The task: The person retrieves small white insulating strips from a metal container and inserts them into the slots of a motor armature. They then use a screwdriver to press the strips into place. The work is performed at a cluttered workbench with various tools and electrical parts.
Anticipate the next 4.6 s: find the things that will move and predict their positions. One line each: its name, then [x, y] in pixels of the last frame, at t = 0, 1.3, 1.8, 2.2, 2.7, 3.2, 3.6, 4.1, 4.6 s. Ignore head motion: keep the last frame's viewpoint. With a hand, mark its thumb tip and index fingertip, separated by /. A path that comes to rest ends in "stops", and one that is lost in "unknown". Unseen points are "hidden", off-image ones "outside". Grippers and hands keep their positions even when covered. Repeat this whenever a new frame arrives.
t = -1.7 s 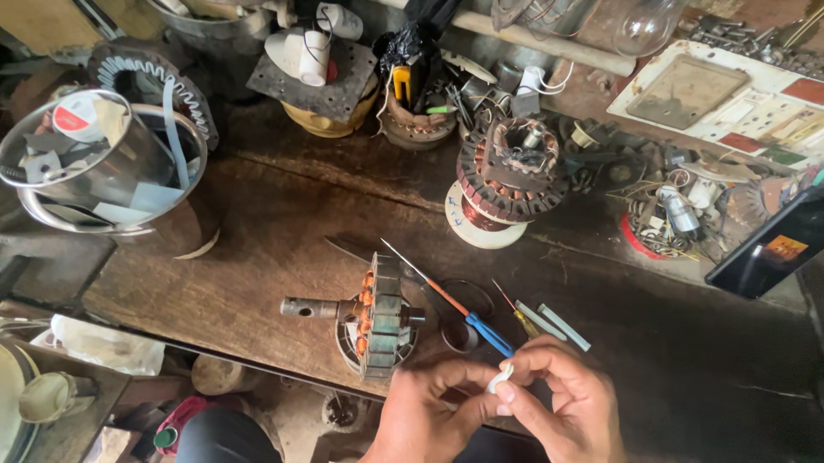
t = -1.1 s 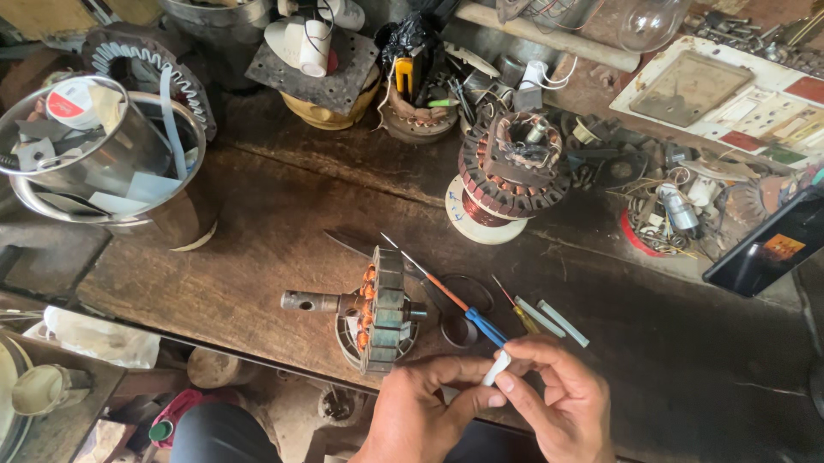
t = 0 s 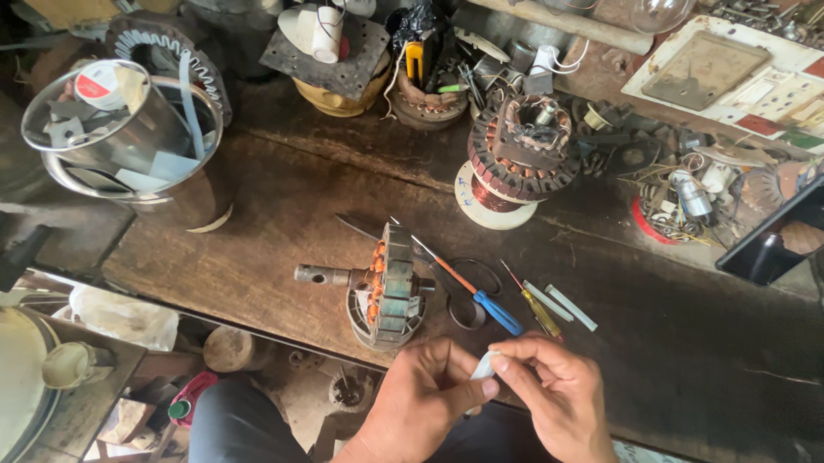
motor armature with copper windings and shaft: [393, 284] [393, 284] [393, 284] [393, 284] [393, 284] [393, 284] [393, 284] [392, 290] [441, 228]
small copper wire spool: [366, 316] [366, 316] [366, 316] [366, 316] [366, 316] [366, 316] [366, 316] [376, 327] [409, 258]
small steel cup of parts: [106, 120] [106, 120] [106, 120] [67, 61] [341, 128] [327, 146] stops
small round red and white tin: [99, 84] [99, 84] [99, 84] [60, 21] [343, 109] [337, 124] stops

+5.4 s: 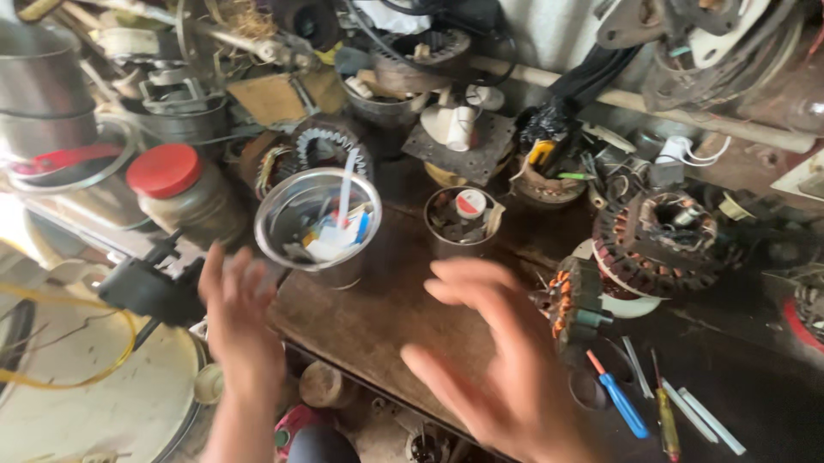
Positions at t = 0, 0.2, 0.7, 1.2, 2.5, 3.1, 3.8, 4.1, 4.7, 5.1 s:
large steel container: [319, 224] [318, 223] [305, 232] [316, 237] [294, 236] [303, 260] [318, 274] [300, 266] [278, 264] [276, 257]
yellow solder wire packet: hidden hidden [306, 233] [306, 233] [413, 284] [350, 280] stops
small blue and black box: hidden hidden hidden [340, 252] hidden [434, 305] [440, 296] stops
long translucent plastic strip: [346, 186] [346, 186] [346, 186] [346, 186] [365, 265] [371, 325] [371, 325] [371, 325] [371, 325] [378, 326]
bunch of translucent insulation sheets: [330, 243] [330, 243] [380, 270] [420, 291] [399, 282] stops
left hand: [236, 273]/[233, 246] [279, 201]/[294, 192] [269, 233]/[265, 197] [276, 241]/[267, 202] [257, 244]/[242, 203] [271, 271]/[254, 226] [288, 300]/[270, 252] [276, 289]/[248, 240] [248, 284]/[226, 228] [250, 279]/[226, 225]
right hand: [415, 348]/[442, 287] [341, 257]/[345, 216] [343, 278]/[335, 271] [441, 323]/[435, 289] [420, 294]/[428, 263] [420, 325]/[430, 271] [313, 274]/[314, 267] [362, 277]/[365, 270] [451, 359]/[464, 317] [413, 332]/[431, 292]

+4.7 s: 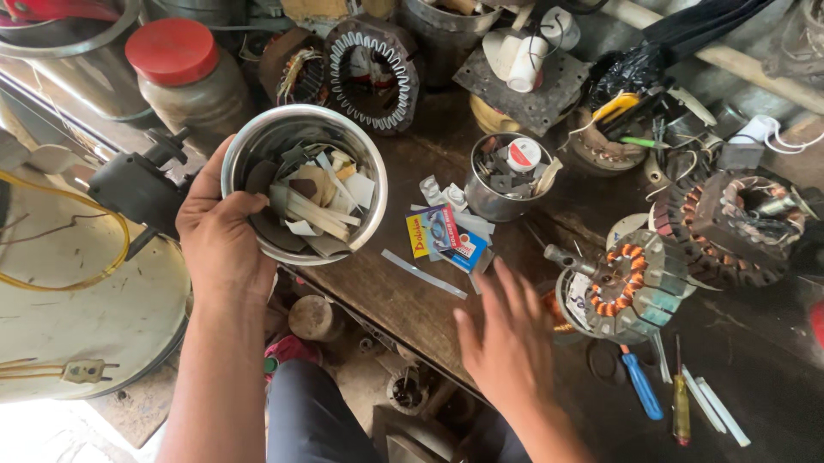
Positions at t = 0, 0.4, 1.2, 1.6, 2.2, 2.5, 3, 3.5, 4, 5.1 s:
small steel cup of parts: [509, 176] [509, 176] [509, 176] [509, 176] [509, 176] [509, 176] [509, 176] [509, 176] [509, 176] [485, 179]
large steel container: [304, 185] [300, 177] [302, 179] [313, 193] [354, 210] [354, 215] [355, 214] [317, 192] [295, 154] [296, 150]
small round red and white tin: [523, 154] [523, 154] [523, 154] [523, 154] [523, 154] [523, 154] [523, 154] [523, 154] [523, 154] [539, 117]
small blue and black box: [466, 250] [466, 250] [445, 275] [454, 276] stops
long translucent plastic strip: [424, 274] [418, 272] [410, 261] stops
bunch of translucent insulation sheets: [472, 226] [472, 226] [437, 227] [434, 225] [424, 229] stops
left hand: [261, 204]/[241, 135] [262, 199]/[241, 132] [261, 201]/[243, 130] [269, 214]/[251, 147] [306, 239]/[282, 175] [312, 254]/[278, 205] [307, 249]/[279, 210] [269, 211]/[237, 175] [229, 148]/[194, 121] [518, 211]/[428, 130]
right hand: [463, 314]/[483, 274] [428, 281]/[453, 243] [466, 251]/[469, 227] [475, 234]/[473, 218] [376, 226]/[386, 193] [343, 242]/[343, 219] [329, 217]/[325, 201] [444, 316]/[445, 303] [641, 371]/[619, 336] [540, 150]/[523, 97]

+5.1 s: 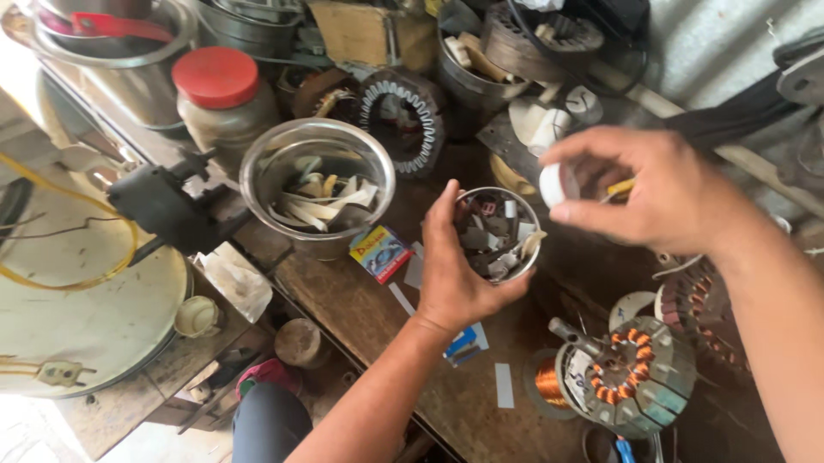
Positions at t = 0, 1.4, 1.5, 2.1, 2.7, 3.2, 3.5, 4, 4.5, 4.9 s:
motor armature with copper windings and shaft: [635, 373] [635, 373] [635, 373] [635, 373] [635, 373] [635, 373] [635, 373] [621, 403] [611, 402] [594, 362]
small steel cup of parts: [496, 235] [521, 254] [521, 252] [501, 226] [510, 235] stops
small round red and white tin: [558, 186] [528, 236] stops
small white insulating piece: hidden [556, 225] [568, 216] outside [607, 411] outside outside [623, 428] outside outside
left hand: [525, 273]/[447, 181] [536, 307]/[496, 172] [534, 304]/[495, 171] [511, 271]/[490, 159] [598, 422]/[596, 390] outside outside/[628, 398] outside/[663, 336] outside/[660, 329] [553, 427]/[656, 312]
right hand: [555, 219]/[544, 166] [568, 231]/[566, 218] [585, 222]/[580, 211] outside [609, 431]/[635, 410] outside outside [638, 448]/[654, 426] outside outside

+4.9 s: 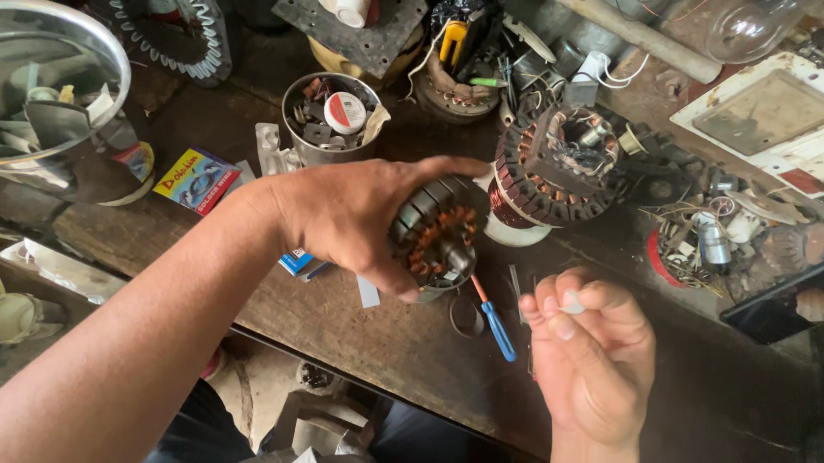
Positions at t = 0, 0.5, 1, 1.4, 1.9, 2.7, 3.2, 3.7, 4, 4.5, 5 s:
motor armature with copper windings and shaft: [434, 234] [481, 247] [499, 288] [506, 280] [475, 258] [422, 310] [441, 291] [442, 288] [442, 285] [444, 281] [443, 298]
small copper wire spool: [408, 269] [408, 269] [408, 269] [408, 269] [432, 250] [384, 299] hidden hidden hidden hidden hidden
small white insulating piece: [572, 304] [542, 226] [593, 265] [594, 253] [524, 193] [491, 252] [513, 250] [487, 229] [484, 229] [475, 229] [571, 286]
left hand: [404, 309]/[490, 169] [480, 359]/[521, 172] [541, 369]/[460, 232] [535, 334]/[476, 226] [456, 301]/[442, 229] [428, 383]/[378, 278] [427, 329]/[416, 272] [433, 316]/[424, 274] [435, 309]/[426, 271] [439, 308]/[422, 270] [446, 319]/[430, 276]
right hand: [565, 329]/[582, 311] [548, 248]/[559, 238] [592, 277]/[600, 270] [594, 264]/[598, 268] [528, 209]/[537, 201] [488, 270]/[502, 259] [508, 298]/[515, 236] [478, 311]/[496, 207] [471, 309]/[491, 211] [465, 308]/[482, 212] [558, 305]/[576, 280]

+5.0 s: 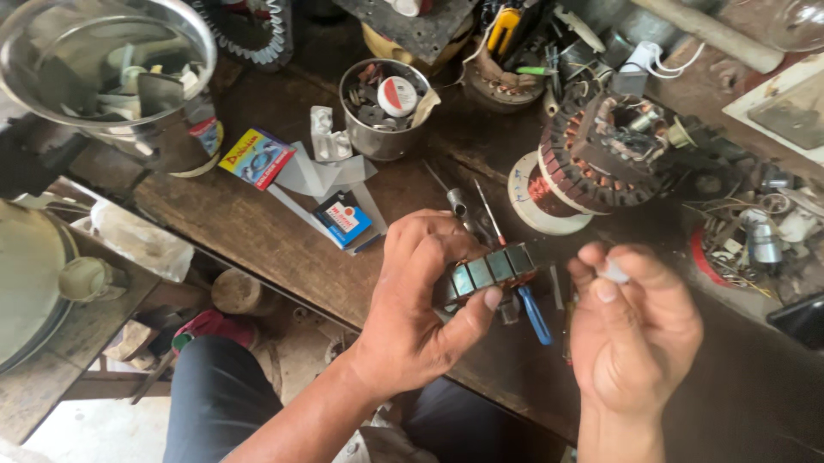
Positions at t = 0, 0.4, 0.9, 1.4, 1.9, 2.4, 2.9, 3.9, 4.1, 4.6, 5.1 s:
motor armature with copper windings and shaft: [489, 273] [497, 268] [503, 265] [503, 267] [504, 266] [500, 268] [500, 266] [501, 267] [503, 269] [511, 266] [512, 264]
small white insulating piece: [614, 271] [595, 311] [562, 280] [564, 280] [555, 287] [557, 287] [553, 286] [558, 287] [555, 282] [556, 278] [551, 275]
left hand: [489, 295]/[476, 252] [501, 293]/[492, 251] [506, 291]/[501, 246] [513, 296]/[507, 251] [513, 299]/[507, 249] [514, 300]/[508, 249] [515, 300]/[509, 253] [517, 301]/[518, 256] [521, 302]/[519, 255] [524, 303]/[521, 249] [528, 299]/[522, 243]
right hand: [600, 290]/[620, 265] [596, 309]/[606, 301] [568, 275]/[580, 273] [578, 267]/[582, 278] [566, 282]/[567, 290] [568, 289]/[572, 294] [565, 281]/[572, 281] [569, 274]/[574, 281] [565, 273]/[572, 275] [564, 265]/[576, 268] [564, 269]/[567, 268]

